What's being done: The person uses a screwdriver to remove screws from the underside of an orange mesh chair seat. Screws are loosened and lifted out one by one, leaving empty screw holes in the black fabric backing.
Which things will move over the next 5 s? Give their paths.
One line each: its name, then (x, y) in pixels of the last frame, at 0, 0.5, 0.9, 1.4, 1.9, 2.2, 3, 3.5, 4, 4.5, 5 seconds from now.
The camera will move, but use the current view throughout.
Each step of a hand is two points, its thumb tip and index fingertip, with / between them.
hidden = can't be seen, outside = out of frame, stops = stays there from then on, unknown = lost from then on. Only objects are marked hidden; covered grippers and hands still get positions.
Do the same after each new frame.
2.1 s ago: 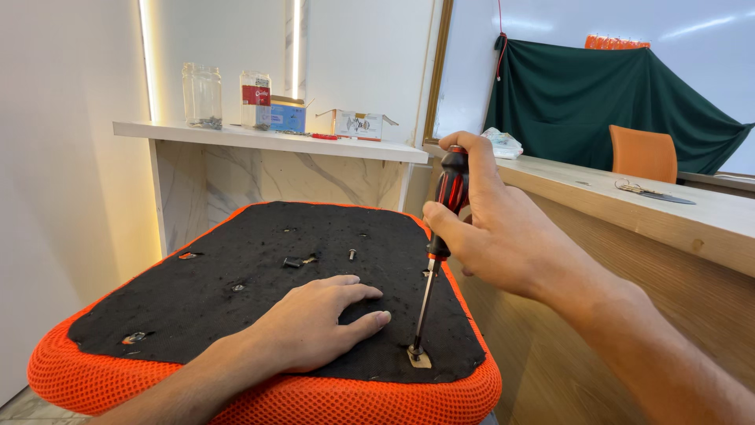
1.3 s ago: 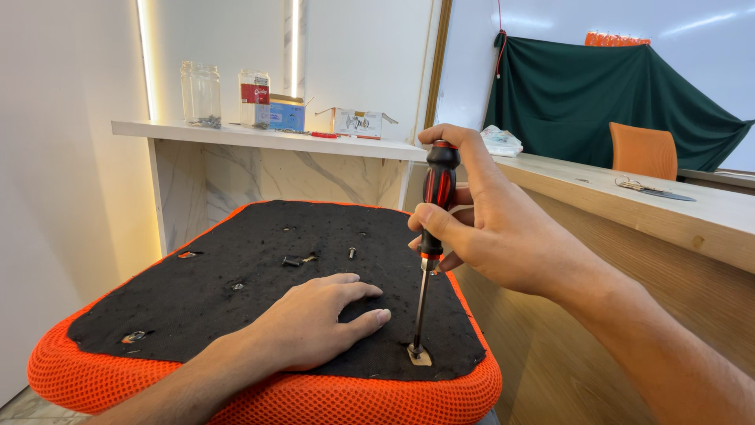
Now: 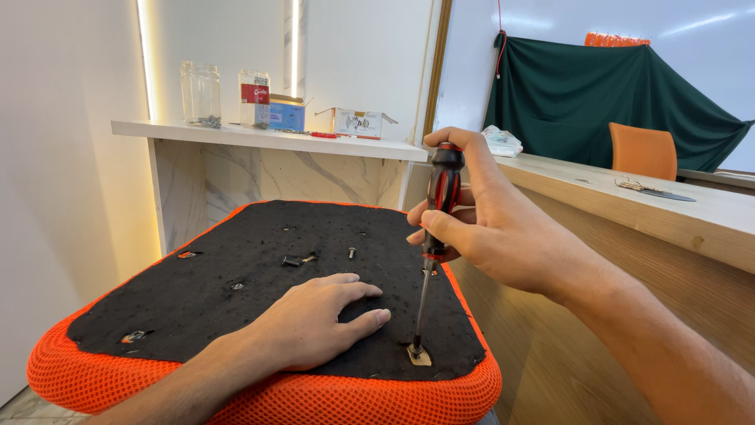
right hand: (413, 206)/(416, 132) (425, 228)/(433, 157) (413, 225)/(430, 144) (401, 217)/(406, 129) (416, 224)/(433, 155) (413, 223)/(417, 144) (422, 233)/(435, 159) (405, 211)/(426, 136) (422, 220)/(436, 149) (433, 204)/(446, 156) (407, 203)/(410, 135)

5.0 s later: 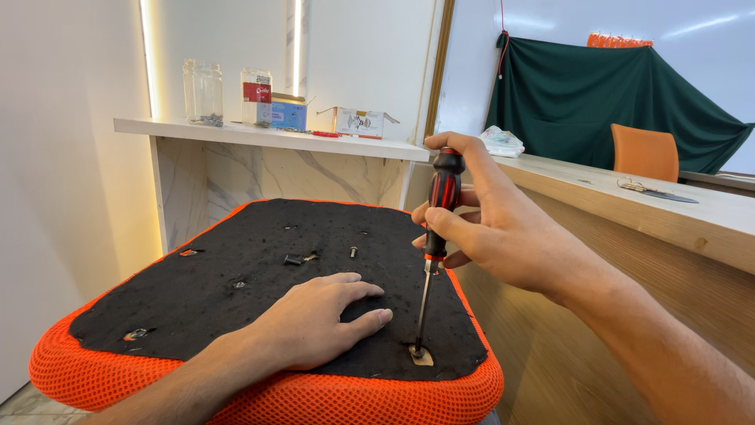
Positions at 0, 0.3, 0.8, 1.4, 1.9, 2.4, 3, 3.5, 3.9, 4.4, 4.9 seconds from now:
left hand: (384, 318)/(378, 294) (385, 318)/(379, 293) (401, 365)/(411, 348) stops
right hand: (409, 202)/(412, 134) (406, 201)/(411, 129) (420, 218)/(427, 146) (406, 203)/(412, 131) (398, 204)/(407, 136) (433, 228)/(459, 168) (409, 218)/(428, 141) (412, 230)/(423, 145) (405, 231)/(432, 150) (419, 234)/(450, 168) (406, 209)/(422, 146)

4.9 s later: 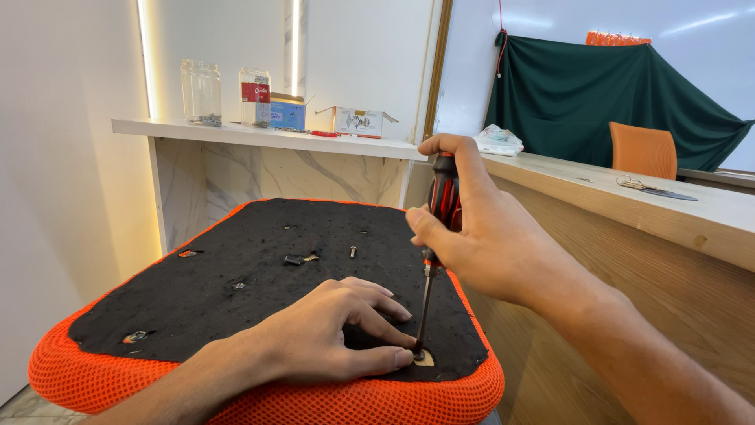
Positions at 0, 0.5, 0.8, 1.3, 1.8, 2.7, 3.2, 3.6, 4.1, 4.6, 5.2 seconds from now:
left hand: (399, 364)/(408, 351) (396, 346)/(400, 320) (395, 335)/(393, 311) stops
right hand: (404, 208)/(420, 146) (408, 207)/(416, 149) (408, 210)/(436, 151) (416, 216)/(434, 157) (407, 197)/(419, 147) (422, 210)/(447, 161) (412, 216)/(432, 161) (413, 214)/(424, 159) (417, 198)/(433, 154) (401, 193)/(408, 145) (399, 205)/(405, 147)

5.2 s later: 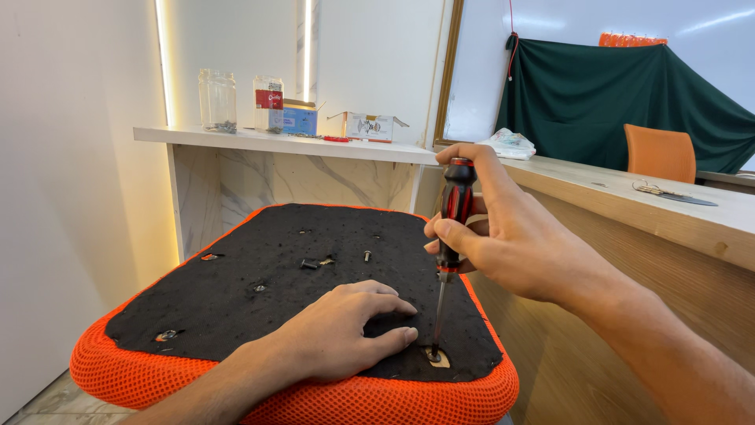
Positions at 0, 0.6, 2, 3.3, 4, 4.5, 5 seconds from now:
red and black screwdriver: (449, 250) (453, 249) (468, 249) (472, 249) (486, 258) (462, 259) (492, 269)
left hand: (410, 338)/(407, 317) (412, 337)/(408, 317) (415, 340)/(411, 318) (414, 336)/(412, 317) (413, 338)/(412, 317) (413, 337)/(411, 317) (406, 325)/(408, 297)
right hand: (415, 211)/(420, 153) (448, 230)/(456, 178) (456, 221)/(478, 176) (472, 179)/(467, 169) (527, 156)/(512, 204) (483, 142)/(466, 214) (519, 217)/(498, 237)

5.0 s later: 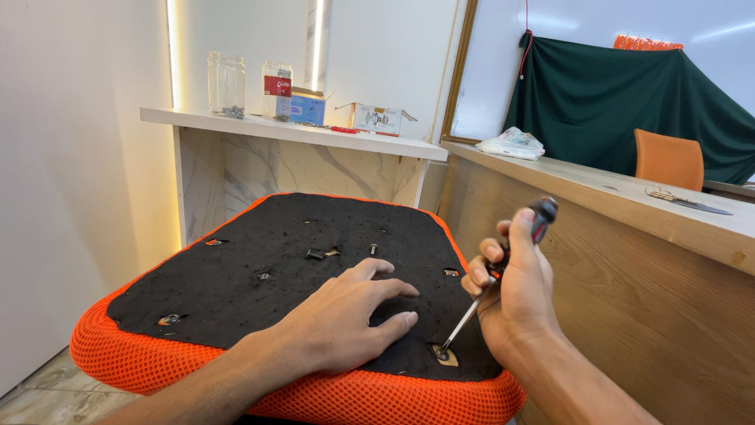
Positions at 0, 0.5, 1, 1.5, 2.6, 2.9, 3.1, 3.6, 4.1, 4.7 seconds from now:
red and black screwdriver: (499, 269) (491, 289) (454, 303) (462, 304) (538, 332) (516, 333) (507, 301) (540, 280) (525, 273) (505, 218)
orange mesh chair seat with black backing: (317, 277) (317, 277) (321, 282) (328, 283) (345, 305) (348, 306) stops
dark metal screw: (442, 354) (538, 415) stops
dark metal screw: (451, 273) (451, 273) (451, 273) (451, 273) (451, 273) (451, 273) (451, 273) (451, 273) (451, 273) (483, 293)
left hand: (409, 322)/(411, 294) (415, 332)/(409, 304) (330, 281)/(297, 226) (261, 255)/(216, 238) (222, 310)/(177, 273) (279, 302)/(256, 262) (313, 308)/(305, 269) (327, 309)/(323, 267) (414, 285)/(409, 245) (479, 304)/(485, 294)
right hand: (529, 217)/(506, 236) (507, 242)/(485, 256) (435, 281)/(456, 312) (445, 282)/(450, 310) (512, 304)/(513, 334) (479, 296)/(494, 326) (481, 251)/(467, 279) (554, 243)/(529, 251) (531, 239)/(519, 247) (498, 203)/(521, 147)

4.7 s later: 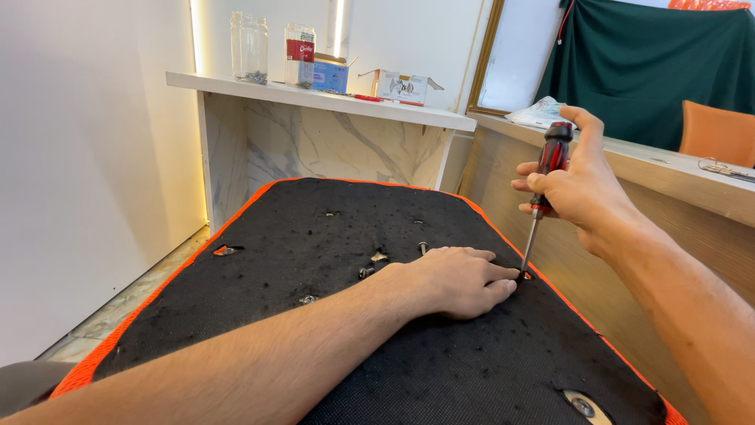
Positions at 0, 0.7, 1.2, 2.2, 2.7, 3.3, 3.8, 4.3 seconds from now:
left hand: (511, 287)/(515, 276) (511, 290)/(516, 276) (509, 291)/(513, 273) (495, 283)/(486, 261) (498, 284)/(483, 264) stops
right hand: (537, 180)/(565, 117) (536, 178)/(569, 120) (541, 174)/(566, 117) (535, 182)/(561, 117) (535, 189)/(582, 123) (523, 186)/(545, 113) (534, 187)/(572, 109) (544, 199)/(589, 131)

